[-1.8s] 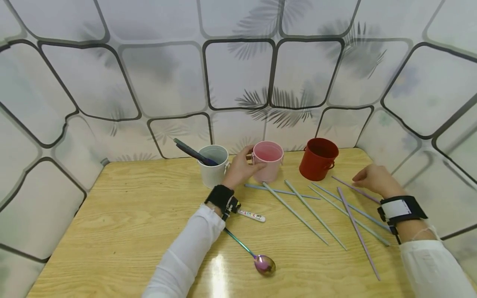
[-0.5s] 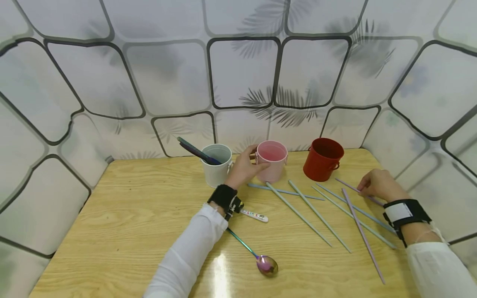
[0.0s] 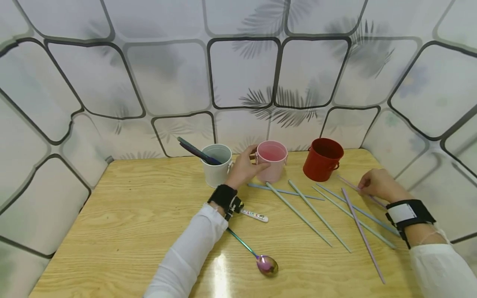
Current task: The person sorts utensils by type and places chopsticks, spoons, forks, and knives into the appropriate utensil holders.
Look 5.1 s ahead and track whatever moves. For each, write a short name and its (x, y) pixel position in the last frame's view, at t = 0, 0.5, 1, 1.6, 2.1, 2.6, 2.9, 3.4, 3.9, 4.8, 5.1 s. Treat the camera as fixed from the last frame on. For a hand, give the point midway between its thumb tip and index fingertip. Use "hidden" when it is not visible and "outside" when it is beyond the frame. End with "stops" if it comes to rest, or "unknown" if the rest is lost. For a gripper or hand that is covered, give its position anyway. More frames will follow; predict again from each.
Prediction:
purple chopstick: (366, 193) (373, 179) (359, 153) (335, 134) (304, 136) (287, 142) (278, 147) (267, 148) (260, 149) (256, 149) (255, 148)
right hand: (359, 190) (365, 173) (357, 144) (338, 132) (306, 134) (291, 139) (278, 145) (266, 147) (258, 146) stops

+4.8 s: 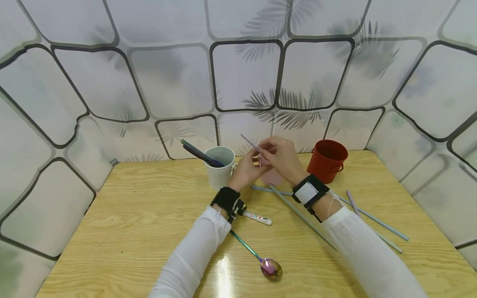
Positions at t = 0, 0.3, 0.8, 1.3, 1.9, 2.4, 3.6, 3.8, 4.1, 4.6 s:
purple chopstick: (356, 212) (356, 212) (356, 212) (356, 212) (356, 212) (356, 212) (356, 212) (367, 236) stops
right hand: (259, 149) (263, 149) (284, 146) (304, 154) (332, 162) (350, 165) (352, 198) (351, 199) (348, 201) (347, 198)

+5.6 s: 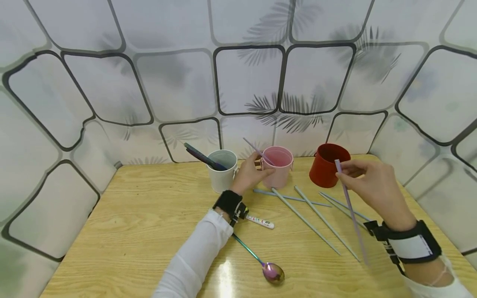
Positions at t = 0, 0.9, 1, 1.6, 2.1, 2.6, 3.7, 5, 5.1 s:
purple chopstick: (352, 212) (328, 169) (327, 166) (324, 155) (305, 153) (291, 153) (267, 159) stops
right hand: (337, 172) (338, 147) (338, 146) (341, 146) (317, 145) (294, 143) (259, 153) (299, 153) (306, 152)

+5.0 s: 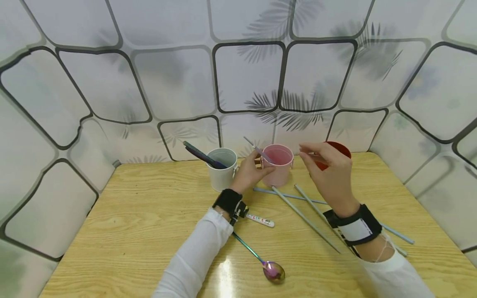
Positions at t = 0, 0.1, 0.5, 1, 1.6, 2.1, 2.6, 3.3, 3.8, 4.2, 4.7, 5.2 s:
blue chopstick: (386, 228) (386, 228) (386, 228) (386, 228) (386, 228) (386, 228) (386, 228) (361, 212) (361, 212) (361, 213) (362, 208) (365, 201)
right hand: (300, 151) (307, 150) (339, 148) (345, 162) (345, 166) (341, 175) (339, 185) (339, 200) (340, 202) (342, 203) (344, 197) (348, 190)

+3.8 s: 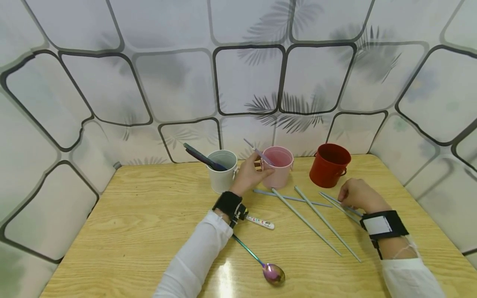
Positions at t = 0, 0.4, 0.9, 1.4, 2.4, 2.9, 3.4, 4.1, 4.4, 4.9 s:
blue chopstick: (360, 214) (360, 215) (362, 210) (364, 203) (349, 194) (317, 172) (299, 151) (282, 142) (275, 144) (266, 154)
right hand: (340, 204) (341, 205) (344, 198) (347, 192) (333, 183) (312, 166) (301, 147) (283, 136) (275, 140) (263, 149)

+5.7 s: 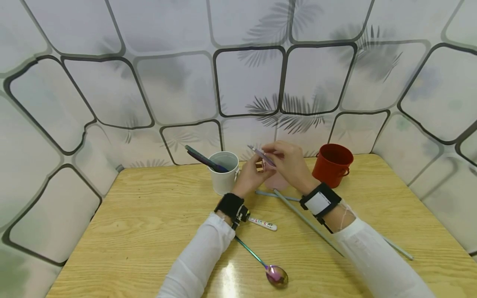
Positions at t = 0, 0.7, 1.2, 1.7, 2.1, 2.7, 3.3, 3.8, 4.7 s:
pale green chopstick: (389, 243) (389, 243) (389, 243) (389, 243) (389, 243) (389, 243) (360, 223) stops
right hand: (264, 153) (273, 158) (291, 160) (315, 161) (337, 163) (333, 185) (338, 206) (341, 208) (343, 208)

